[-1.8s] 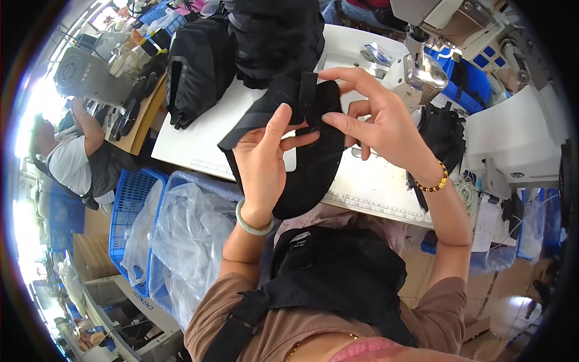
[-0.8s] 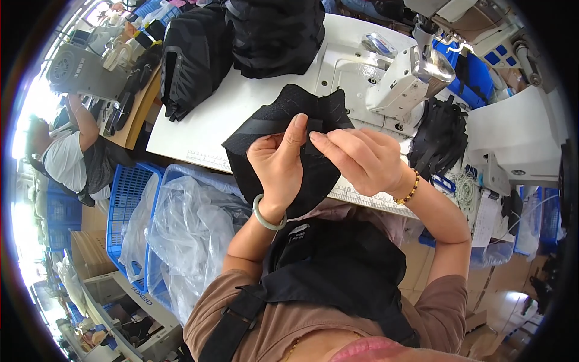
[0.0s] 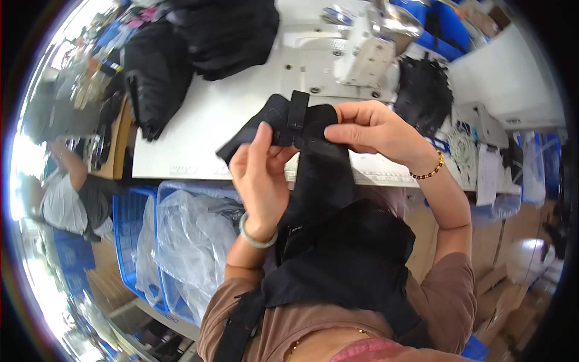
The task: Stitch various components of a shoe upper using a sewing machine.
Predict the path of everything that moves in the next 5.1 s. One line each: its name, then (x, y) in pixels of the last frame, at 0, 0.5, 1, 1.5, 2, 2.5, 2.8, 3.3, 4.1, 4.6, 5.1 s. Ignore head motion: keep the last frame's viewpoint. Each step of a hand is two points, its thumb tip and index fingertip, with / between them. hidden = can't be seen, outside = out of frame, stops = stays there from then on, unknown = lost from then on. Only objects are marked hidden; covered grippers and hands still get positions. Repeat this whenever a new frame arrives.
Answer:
black shoe upper: (308, 158) (360, 190) (354, 181) (345, 190) (339, 191) (328, 199) (330, 197) (332, 194) stops
short black webbing strap: (298, 110) (370, 142) (357, 130) (334, 142) (330, 145) (327, 147) (324, 149) hidden hidden hidden (330, 153)
blue-handled thread snips: (438, 145) (438, 145) (438, 145) (431, 145) (436, 157) (341, 156) (349, 151) (354, 148) (353, 147) (353, 148) (357, 151)
left hand: (259, 136)/(281, 138) (350, 148)/(360, 121) (339, 152)/(337, 136) (323, 156)/(334, 143) (328, 154)/(337, 140) (332, 153)/(331, 146) (328, 158)/(328, 153) (323, 157)/(324, 153) (323, 159)/(325, 153) (320, 160)/(323, 154) (315, 165)/(325, 159)
right hand: (334, 131)/(334, 139) (389, 151)/(393, 149) (441, 157)/(442, 148) (442, 155)/(444, 149) (449, 166)/(448, 143) (369, 167)/(358, 141) (358, 169)/(360, 151) (360, 169)/(358, 153) (359, 169)/(359, 154) (359, 168)/(365, 162) (357, 170)/(360, 158)

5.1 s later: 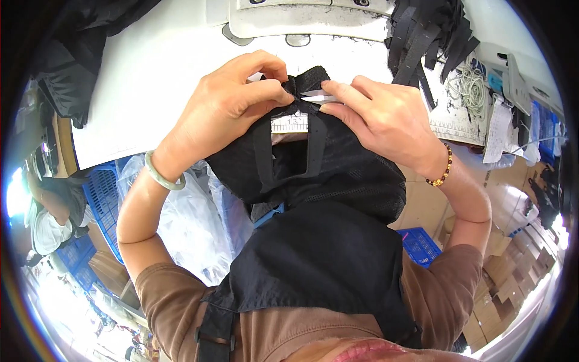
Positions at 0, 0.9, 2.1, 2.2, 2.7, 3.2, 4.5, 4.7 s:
short black webbing strap: (289, 88) (288, 88) (290, 87) (291, 86) (291, 83) (276, 81) (267, 92) (267, 91)
blue-handled thread snips: (329, 97) (324, 100) (318, 98) stops
left hand: (270, 105)/(282, 97) (270, 104)/(281, 98) (268, 109)/(281, 100) (269, 108)/(281, 100) (284, 109)/(271, 108) (287, 94)/(262, 101) (274, 102)/(267, 95) (273, 103)/(267, 96)

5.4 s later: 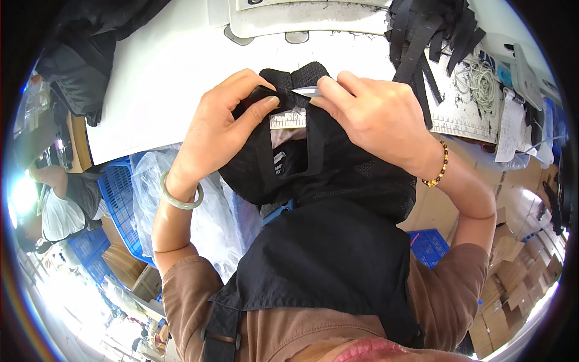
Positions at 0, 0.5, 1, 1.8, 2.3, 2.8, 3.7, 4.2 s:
black shoe upper: (309, 145) (308, 147) (303, 144) (116, 31) (188, 55) stops
short black webbing strap: (262, 93) (262, 93) (226, 83) (265, 55) (302, 35) (340, 25) (335, 36) (326, 34)
blue-handled thread snips: (318, 92) (309, 96) (329, 96) (456, 91) (463, 97) stops
left hand: (274, 103)/(270, 95) (274, 103)/(269, 95) (239, 90)/(248, 86) (83, 91)/(73, 74) (306, 34)/(315, 43) (310, 17)/(316, 8) (329, 39)/(323, 43) (314, 39)/(313, 42)
right hand: (335, 103)/(333, 93) (330, 105)/(326, 94) (332, 114)/(328, 83) (442, 94)/(455, 77) (363, 77)/(370, 35) (359, 45)/(357, 27) (353, 41)/(352, 45) (365, 26)/(368, 6)

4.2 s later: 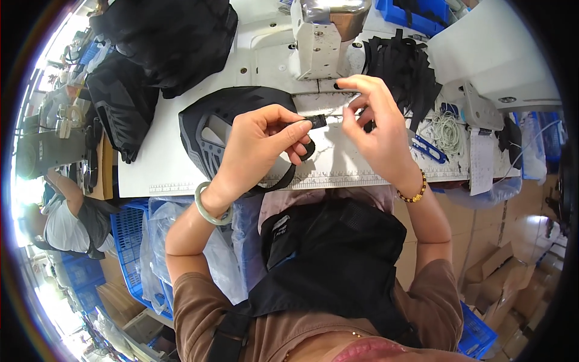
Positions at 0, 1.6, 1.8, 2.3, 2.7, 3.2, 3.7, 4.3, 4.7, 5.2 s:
black shoe upper: (222, 129) (222, 129) (222, 129) (222, 129) (222, 129) (222, 129) (241, 132) (262, 56) (274, 43) (271, 23)
short black webbing strap: (315, 121) (311, 122) (309, 120) (307, 122) (321, 123) (327, 128) (292, 68) outside (273, 6) (300, 45)
left hand: (307, 125)/(307, 127) (306, 132)/(304, 123) (305, 131)/(306, 122) (295, 122)/(298, 125) (308, 124)/(307, 128) (313, 126)/(313, 132) (294, 164)/(290, 159) (222, 6)/outside (253, 5)/outside (287, 51)/(283, 42)
right hand: (339, 112)/(341, 97) (316, 130)/(315, 116) (316, 125)/(316, 115) (325, 123)/(323, 108) (326, 138)/(327, 114) (333, 143)/(339, 122) (341, 144)/(344, 139) (309, 32)/(307, 46) (321, 46)/(321, 54) (317, 38)/(332, 13)

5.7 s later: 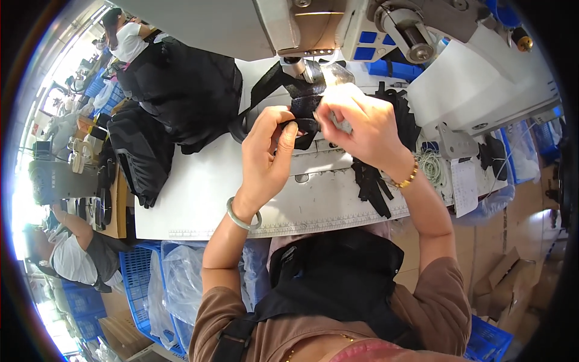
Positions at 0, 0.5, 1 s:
right hand: (325, 119)/(329, 115) (318, 113)/(323, 102) (336, 115)/(347, 110)

